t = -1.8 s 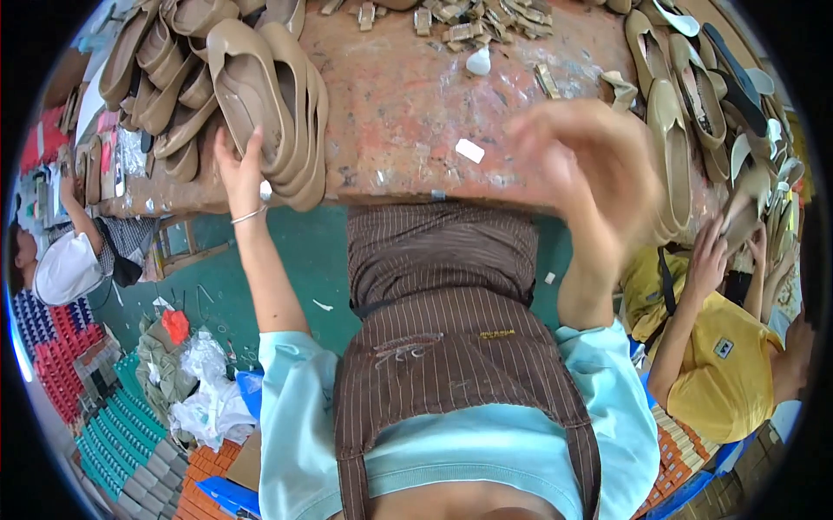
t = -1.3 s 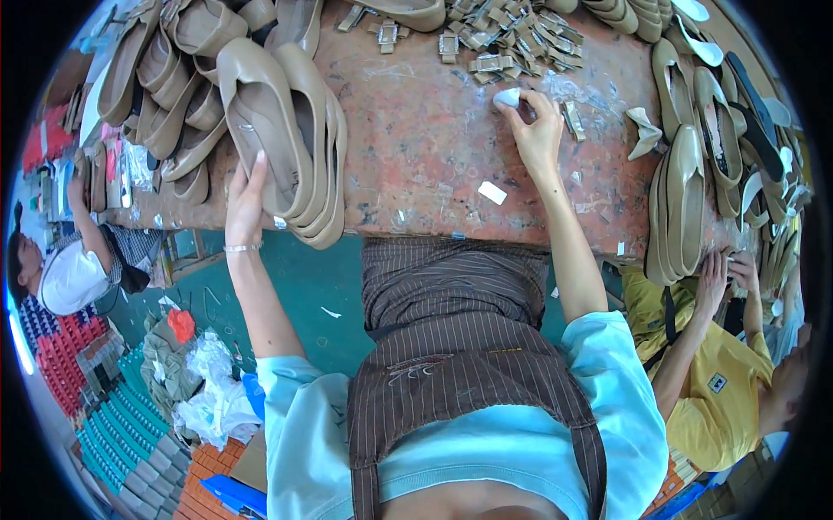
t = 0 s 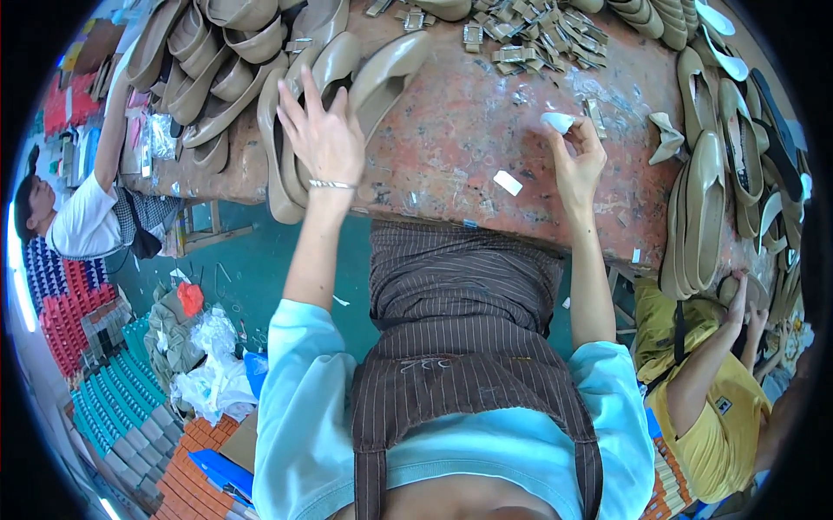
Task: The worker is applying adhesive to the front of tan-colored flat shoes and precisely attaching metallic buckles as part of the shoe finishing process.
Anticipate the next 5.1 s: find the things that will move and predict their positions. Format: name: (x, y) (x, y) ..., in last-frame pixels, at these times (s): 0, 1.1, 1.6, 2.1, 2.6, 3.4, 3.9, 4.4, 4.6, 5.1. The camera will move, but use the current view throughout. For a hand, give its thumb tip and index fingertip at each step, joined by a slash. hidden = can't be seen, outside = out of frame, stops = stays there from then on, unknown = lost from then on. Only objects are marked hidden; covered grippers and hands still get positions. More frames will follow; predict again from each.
small white glue bottle: (558, 122) (536, 173) (521, 164) (515, 162) (513, 160) (537, 107) stops
tan flat shoe: (380, 86) (473, 190) (471, 192) (472, 193) (472, 193) (471, 192) (473, 195) (473, 196) (473, 195) (432, 164)
tan flat shoe: (332, 71) (327, 114) stops
metal buckle on tan strap: (595, 117) (595, 117) (595, 117) (595, 117) (595, 117) (595, 117) (546, 159) (485, 156) (486, 156) (434, 147)
left hand: (349, 111)/(335, 83) (482, 176)/(482, 163) (489, 179)/(489, 160) (489, 179)/(486, 170) (488, 180)/(486, 170) (478, 181)/(476, 167) (485, 179)/(484, 166) (491, 179)/(493, 160) (489, 176)/(492, 160) (412, 156)/(424, 143)
right hand: (551, 125)/(556, 120) (528, 186)/(535, 170) (523, 179)/(529, 163) (519, 179)/(524, 164) (518, 177)/(524, 165) (562, 134)/(577, 116) (562, 166)/(555, 160) (503, 155)/(503, 154) (502, 156)/(502, 153) (548, 157)/(544, 165)

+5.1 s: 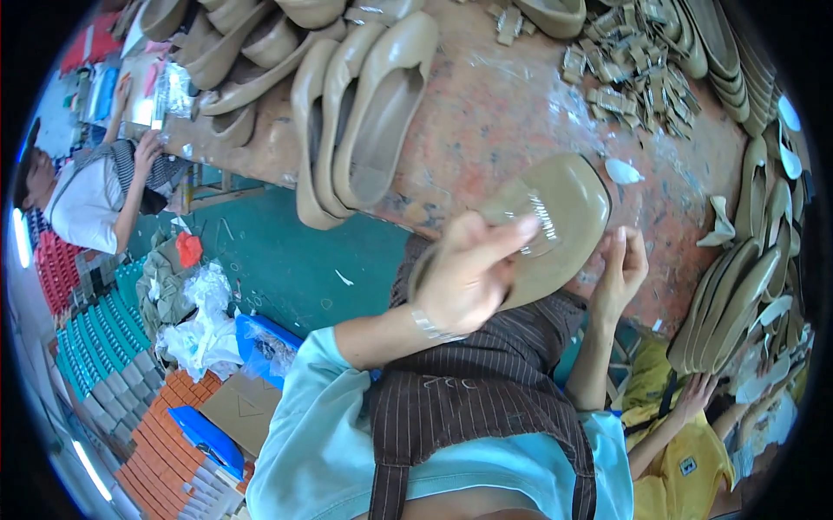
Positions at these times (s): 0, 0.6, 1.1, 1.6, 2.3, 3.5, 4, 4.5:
small white glue bottle: (622, 172) (622, 172) (620, 175) (592, 224) (565, 216) (618, 176) (611, 174) (611, 174)
tan flat shoe: (521, 234) outside stops
tan flat shoe: (384, 114) (384, 114) (494, 193) (505, 236) (506, 231) stops
metal buckle on tan strap: hidden hidden hidden hidden hidden hidden (675, 132) (557, 207)
left hand: (502, 221)/(516, 205) (336, 31)/(310, 15) (441, 193)/(456, 140) (524, 247)/(522, 210) (533, 218)/(530, 203) (529, 218)/(516, 208) (523, 219)/(516, 205) (529, 215)/(528, 191)
right hand: (617, 227)/(609, 233) (629, 218)/(653, 210) (606, 181)/(627, 170) (582, 229)/(592, 214) (563, 226)/(571, 213) (610, 185)/(619, 169) (679, 145)/(684, 130) (578, 216)/(580, 207)

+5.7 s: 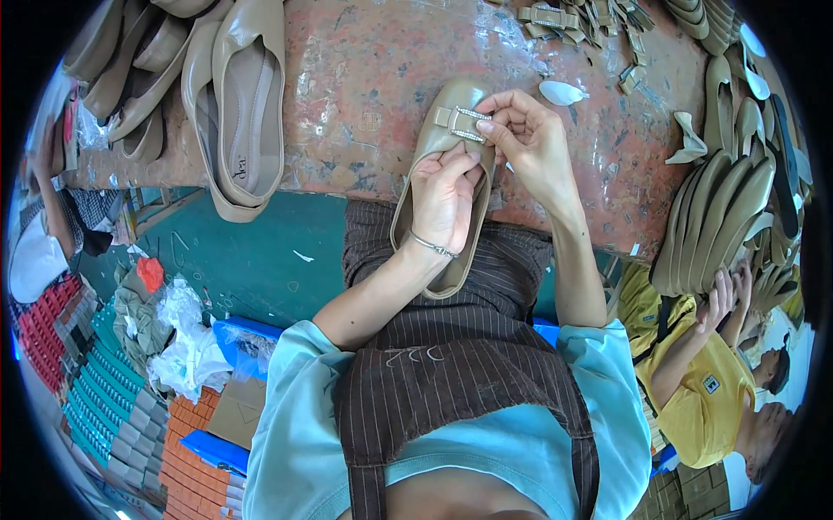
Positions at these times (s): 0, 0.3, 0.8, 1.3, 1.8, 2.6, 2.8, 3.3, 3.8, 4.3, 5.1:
small white glue bottle: (561, 92) (561, 92) (561, 92) (557, 92) (587, 124) (522, 163) (521, 155) (513, 148) (522, 151) (564, 88) (564, 93)
tan flat shoe: (448, 175) (446, 178) (393, 161) (192, 52) hidden hidden hidden hidden hidden hidden hidden
tan flat shoe: (249, 101) (249, 101) (249, 101) (249, 101) (342, 105) (448, 177) stops
metal buckle on tan strap: (467, 123) (463, 123) (355, 139) hidden hidden hidden hidden hidden hidden hidden hidden
metal buckle on tan strap: (631, 78) (631, 78) (631, 78) (631, 78) (631, 78) (631, 78) (631, 78) (631, 78) (631, 78) (631, 78) (622, 126)
left hand: (471, 151)/(474, 126) (465, 137)/(470, 123) (332, 157)/(338, 130) unknown
right hand: (481, 125)/(480, 114) (479, 124)/(480, 114) (577, 149)/(586, 140) (547, 107)/(576, 88) (568, 123)/(577, 117) (515, 170)/(523, 152) (515, 162)/(523, 146) (513, 157)/(520, 146) (521, 161)/(529, 149) (551, 99)/(563, 82) (637, 145)/(624, 136)

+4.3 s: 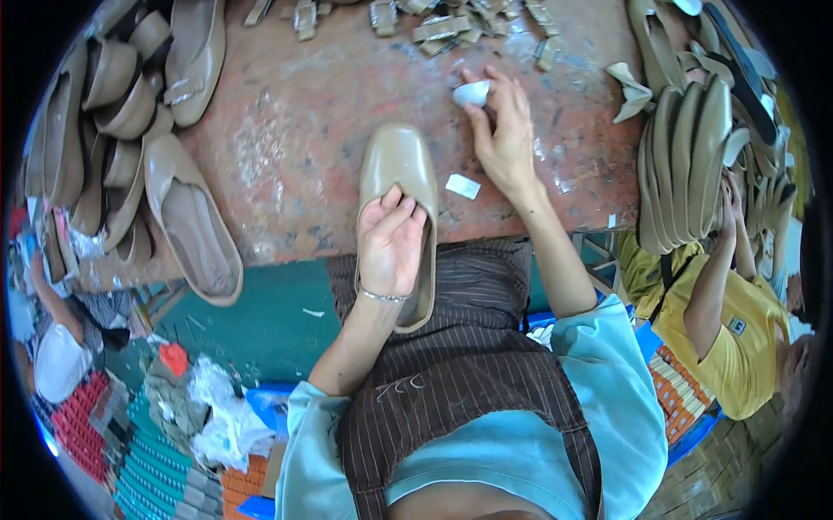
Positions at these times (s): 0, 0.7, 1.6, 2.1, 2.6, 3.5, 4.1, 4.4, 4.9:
small white glue bottle: (472, 94) (473, 99) (473, 99) (473, 99) (473, 99) (473, 99) (501, 149) (500, 165) (449, 204)
tan flat shoe: (397, 214) (398, 215) (397, 220) (403, 216) (165, 242) hidden hidden hidden hidden
tan flat shoe: (193, 218) (193, 218) (193, 218) (193, 218) (197, 217) (205, 214) (346, 188) (351, 183) (389, 238)
metal buckle on tan strap: (548, 53) (552, 104) (399, 164) (399, 163) (120, 280) hidden hidden hidden hidden
left hand: (406, 200)/(398, 183) (405, 196)/(396, 189) (402, 182)/(410, 168) (398, 160)/(404, 154) (121, 304)/(116, 238) (200, 240)/(199, 238) (358, 198)/(339, 161) (336, 136)/(330, 121) (400, 209)/(392, 206)
right hand: (471, 106)/(476, 86) (572, 118)/(558, 113) (428, 155)/(424, 158) (421, 171)/(433, 161) (498, 163)/(502, 151) (465, 118)/(487, 81) (496, 153)/(499, 135) (489, 171)/(495, 148) (449, 209)/(451, 185)

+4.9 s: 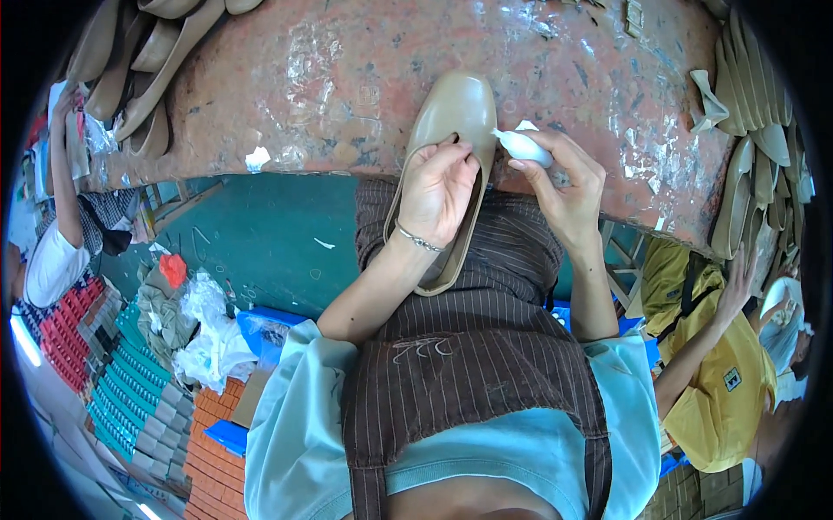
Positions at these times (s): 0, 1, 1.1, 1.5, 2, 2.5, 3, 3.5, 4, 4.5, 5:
small white glue bottle: (525, 147) (499, 136) (496, 135) (516, 136) (571, 44) stops
tan flat shoe: (445, 169) (448, 171) (447, 171) (446, 173) (443, 171) (447, 175) (446, 175) (446, 176) (437, 175) (115, 148) hidden
metal buckle on tan strap: (634, 18) (634, 18) (634, 18) (634, 18) (634, 18) (637, 25) (465, 118) (460, 119) (451, 124) (159, 14) hidden
left hand: (461, 143)/(454, 137) (467, 150)/(465, 138) (469, 148)/(466, 134) (466, 147)/(461, 136) (458, 153)/(452, 142) (465, 151)/(458, 140) (464, 146)/(467, 121) (462, 153)/(467, 119) (435, 122)/(448, 109) (69, 186)/(65, 137) unknown
right hand: (516, 157)/(524, 133) (502, 148)/(509, 130) (501, 148)/(506, 129) (519, 148)/(523, 128) (574, 61)/(585, 50) (634, 33)/(651, 38) (484, 138)/(485, 104) (475, 137)/(473, 106) (480, 145)/(482, 118) (749, 140)/(776, 151) unknown

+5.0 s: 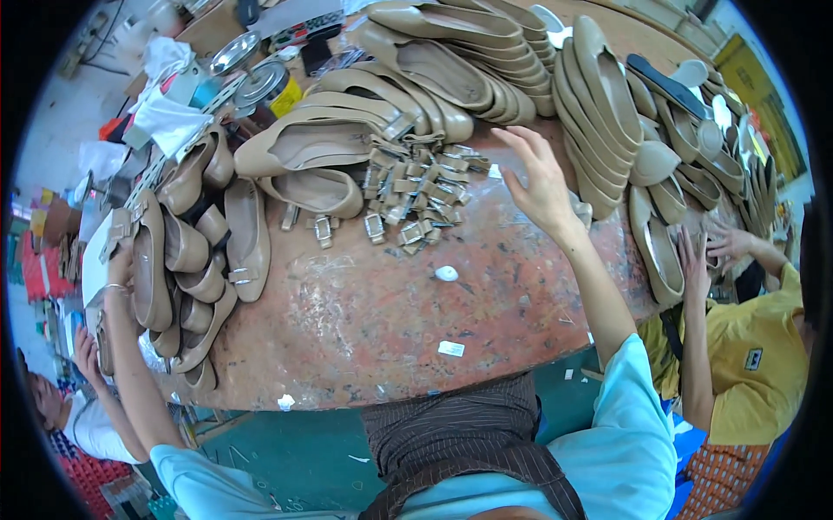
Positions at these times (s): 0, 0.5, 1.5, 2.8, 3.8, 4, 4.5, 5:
small white glue bottle: (446, 273) (446, 273) (446, 273) (446, 273) (456, 268) (457, 268) (457, 336) (438, 351)
tan flat shoe: (117, 266) (144, 250) (144, 250) hidden hidden hidden hidden hidden
metal buckle on tan strap: (122, 227) (148, 209) (148, 209) hidden hidden hidden hidden hidden
tan flat shoe: (427, 68) (427, 68) (447, 66) (246, 314) (334, 327) (403, 394) (403, 387) (401, 381)
nested stack of tan flat shoes: (510, 99) (510, 99) (506, 99) (326, 387) (268, 347) stops
left hand: (145, 233)/(146, 233) (155, 259)/(131, 239) (319, 367)/(310, 349) (312, 374)/(267, 339) (310, 338)/(308, 328) (387, 392)/(384, 381) (406, 367)/(410, 352) (416, 354)/(415, 346)
right hand: (519, 167)/(513, 131) (395, 180)/(385, 143) (518, 124)/(494, 90) (355, 416)/(339, 385) (460, 270)/(467, 254) (459, 270)/(466, 257) (462, 339)/(462, 323) (450, 355)/(447, 338)

